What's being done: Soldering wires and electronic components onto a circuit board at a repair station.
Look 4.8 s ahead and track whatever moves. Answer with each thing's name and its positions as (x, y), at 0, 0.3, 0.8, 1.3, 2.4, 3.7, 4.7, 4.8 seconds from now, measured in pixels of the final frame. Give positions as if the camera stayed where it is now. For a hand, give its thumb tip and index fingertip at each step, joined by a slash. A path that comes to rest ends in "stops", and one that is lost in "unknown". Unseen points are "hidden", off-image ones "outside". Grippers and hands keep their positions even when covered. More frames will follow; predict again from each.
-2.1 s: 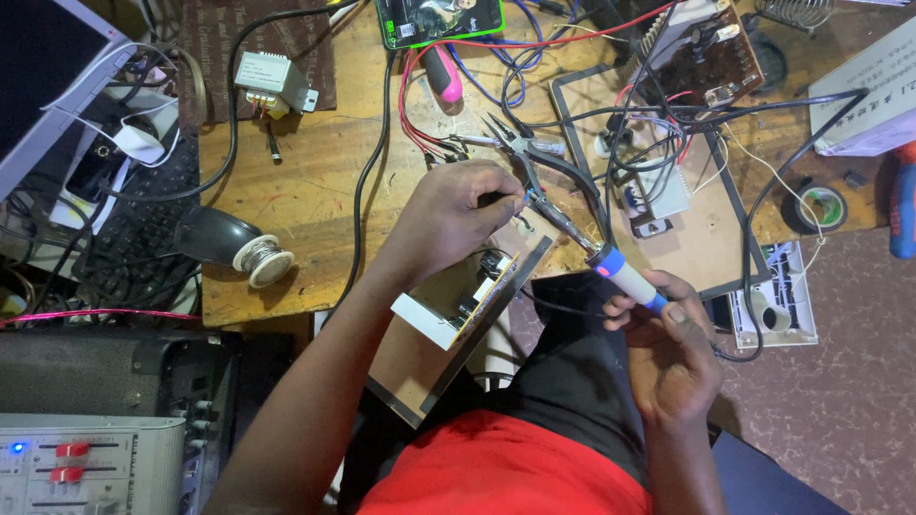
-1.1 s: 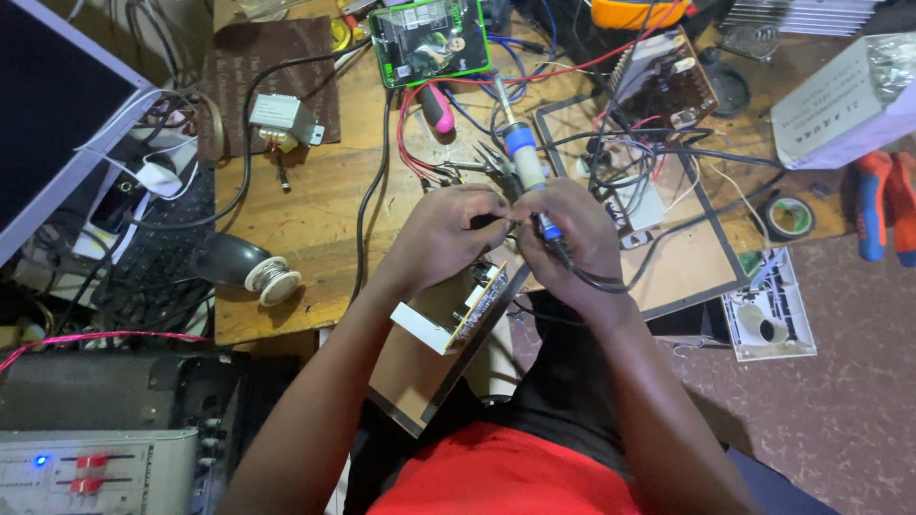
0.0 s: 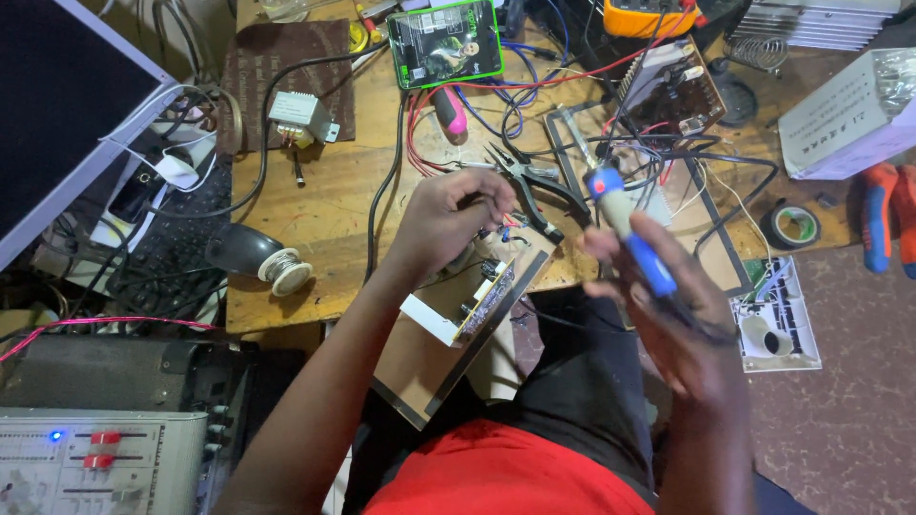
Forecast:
blue and grey soldering iron: (608, 189) (598, 267) (583, 247) (611, 265) (503, 161) (557, 203) (564, 169) (569, 169)
bundle of thin coloured wires: (501, 223) (494, 218) (473, 208) (473, 208) (477, 211) (504, 223) (509, 214) (512, 211)
left hand: (485, 210)/(512, 207) (485, 178)/(501, 179) (407, 182)/(412, 135) (372, 228)/(383, 209) (473, 212)/(478, 197) (498, 200)/(502, 206) (510, 220)/(512, 210) (507, 211)/(512, 203)
right hand: (632, 296)/(635, 220) (654, 326)/(638, 320) (659, 324)/(622, 297) (638, 347)/(622, 263) (481, 206)/(492, 191) (525, 236)/(539, 230) (527, 209)/(541, 197) (532, 208)/(544, 193)

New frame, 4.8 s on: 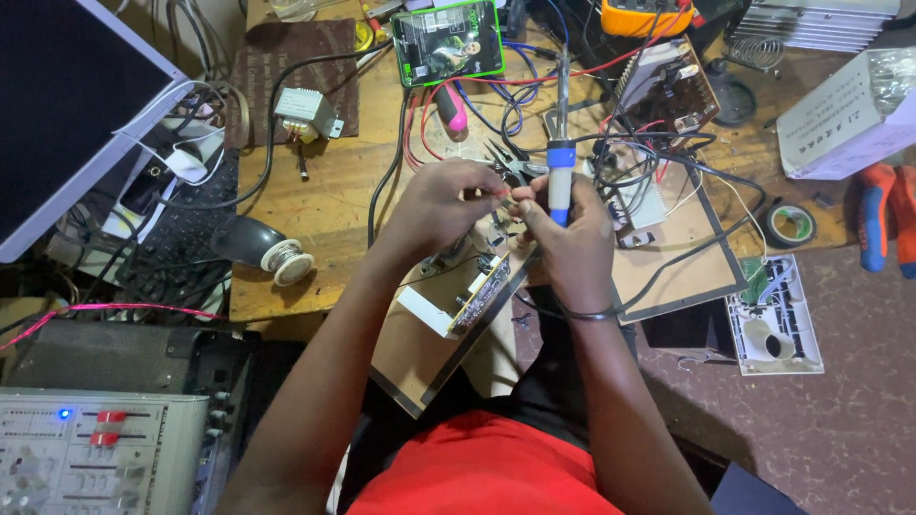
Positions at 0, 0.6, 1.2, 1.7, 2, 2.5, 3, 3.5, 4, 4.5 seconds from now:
blue and grey soldering iron: (561, 162) (547, 193) (551, 196) (562, 190) (538, 179) (553, 176) (533, 196) (536, 192) (538, 192) (529, 200)
left hand: (500, 203)/(505, 195) (503, 214)/(504, 200) (501, 207)/(513, 199) (514, 217)/(515, 213) (509, 214)/(509, 211) (511, 218)/(513, 215) (509, 216)/(509, 215) (507, 221)/(501, 206) stops
right hand: (524, 200)/(537, 186) (511, 230)/(525, 218) (517, 219)/(531, 213) (531, 218)/(541, 202) (514, 210)/(529, 188) (526, 208)/(537, 196) (520, 220)/(522, 201) (514, 215)/(524, 199) stops

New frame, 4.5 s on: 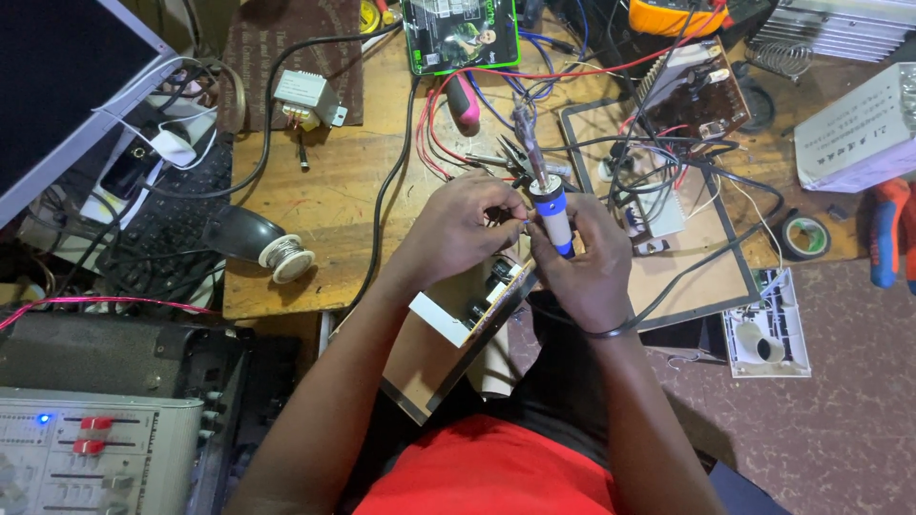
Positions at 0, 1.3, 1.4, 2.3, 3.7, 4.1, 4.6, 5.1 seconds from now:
blue and grey soldering iron: (551, 207) (551, 206) (550, 212) (573, 191) (563, 197) (616, 218) (572, 196) (581, 258)
white spool of solder: (286, 259) (286, 259) (286, 259) (286, 259) (291, 259) (437, 211) (494, 229) (430, 220)
bundle of thin coloured wires: (522, 220) (523, 222) (522, 222) (524, 225) (491, 205) stops
left hand: (526, 226)/(518, 216) (526, 227)/(519, 217) (525, 227)/(518, 215) (527, 232)/(522, 224) (294, 274)/(278, 245) (432, 229)/(432, 174) (490, 220)/(502, 201) (464, 217)/(464, 213)
right hand: (531, 223)/(541, 210) (535, 230)/(541, 215) (532, 229)/(546, 218) (547, 226)/(546, 220) (533, 234)/(539, 222) (566, 257)/(574, 232) (529, 236)/(541, 215) (575, 287)/(572, 262)

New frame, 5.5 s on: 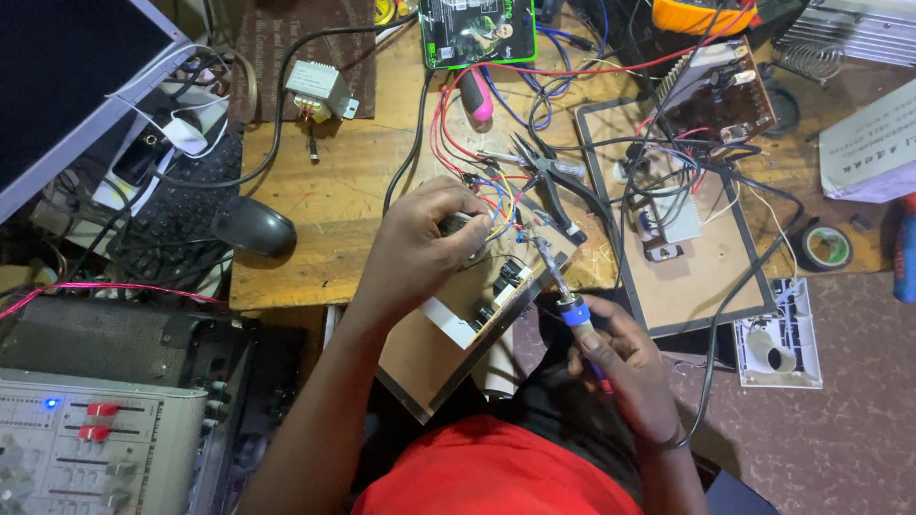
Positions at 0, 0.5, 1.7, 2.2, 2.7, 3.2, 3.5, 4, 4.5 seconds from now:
blue and grey soldering iron: (577, 316) (566, 318) (565, 317) (563, 316) (569, 316) (705, 299) (891, 264) outside (850, 76)
white spool of solder: (454, 225) (457, 227) (460, 228) (464, 227) (454, 222) (359, 216) (356, 217) (345, 214) (345, 214)
left hand: (486, 218)/(484, 222) (489, 225)/(486, 229) (490, 226)/(490, 236) (489, 229)/(495, 230) (483, 221)/(483, 223) (368, 218)/(378, 189) (365, 224)/(363, 183) (397, 254)/(403, 220) (392, 262)/(404, 252)
right hand: (585, 334)/(576, 301) (577, 337)/(565, 305) (572, 341)/(568, 302) (573, 342)/(565, 303) (578, 341)/(574, 302) (724, 349)/(703, 274) outside/(910, 300) outside (766, 208)/(775, 171)

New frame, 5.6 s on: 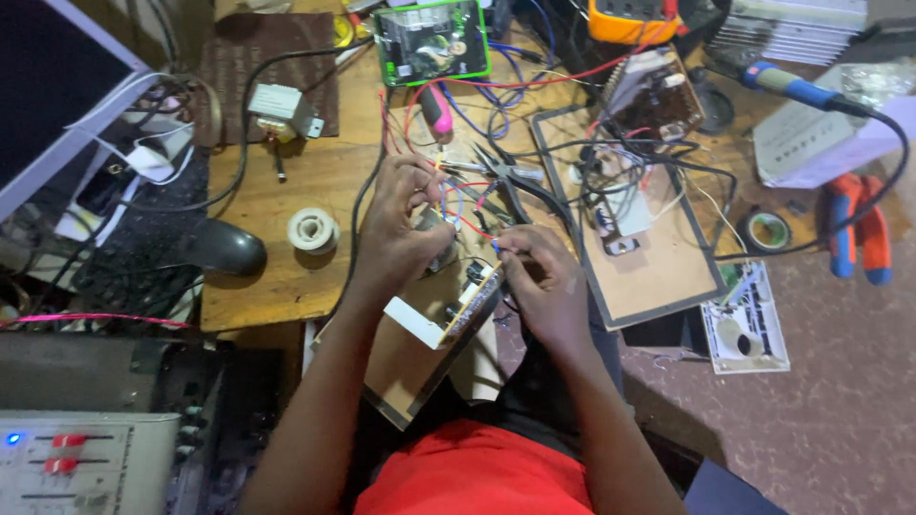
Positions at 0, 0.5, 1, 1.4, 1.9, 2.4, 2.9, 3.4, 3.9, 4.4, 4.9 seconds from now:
bundle of thin coloured wires: (464, 212) (467, 213) (459, 207) (487, 201) (488, 208) (487, 206) (493, 205) (501, 200) (505, 202) (489, 200) (487, 195)
left hand: (450, 228)/(435, 199) (475, 229)/(456, 184) (428, 217)/(427, 182) (475, 207)/(481, 183) (481, 222)/(471, 218) (481, 215)/(482, 207) (486, 217)/(486, 213) (486, 222)/(477, 219) (493, 225)/(492, 216) (483, 191)/(488, 172) (489, 199)/(495, 182)
right hand: (503, 251)/(499, 241) (498, 239)/(491, 224) (526, 220)/(514, 215) (520, 219)/(512, 210) (494, 225)/(495, 212) (499, 224)/(499, 212) (499, 227)/(498, 212) (511, 214)/(505, 204) (513, 222)/(514, 214) (507, 228)/(510, 214) (510, 202)/(504, 195)

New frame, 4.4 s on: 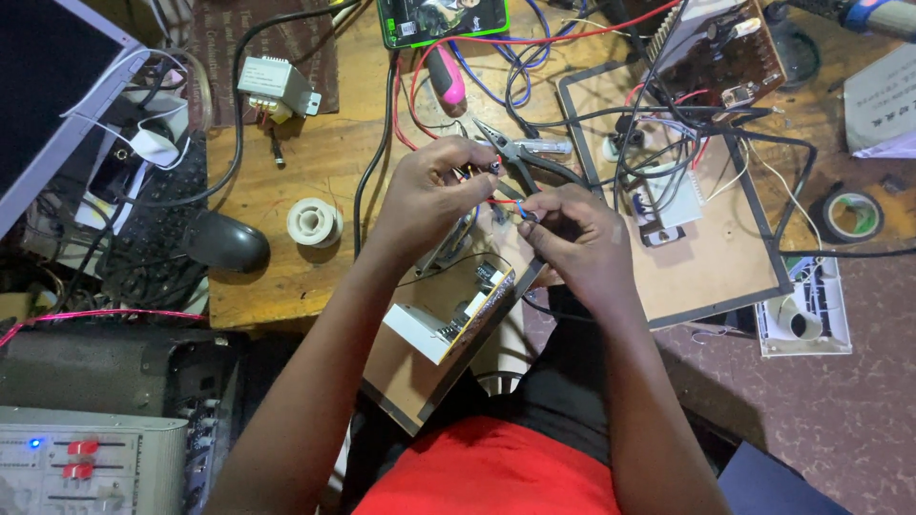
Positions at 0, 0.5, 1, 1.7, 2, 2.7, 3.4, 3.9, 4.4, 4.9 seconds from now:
bundle of thin coloured wires: (498, 193) (496, 187) (493, 187) (475, 192) (476, 191) (483, 183) (497, 201) stops
left hand: (493, 180)/(499, 156) (499, 190)/(506, 169) (488, 177)/(504, 163) (475, 175)/(484, 176) (477, 175)/(486, 175) (464, 166)/(475, 156) (489, 195)/(502, 191) (503, 194)/(508, 187) (513, 205)/(513, 192) (494, 195)/(509, 189)
right hand: (522, 220)/(525, 205) (525, 192)/(517, 183) (500, 198)/(497, 199) (498, 193)/(495, 186) (492, 185)/(482, 177) (520, 184)/(503, 171) (524, 212)/(518, 197) (504, 208)/(507, 198) (554, 252)/(547, 222) (831, 241)/(848, 205)

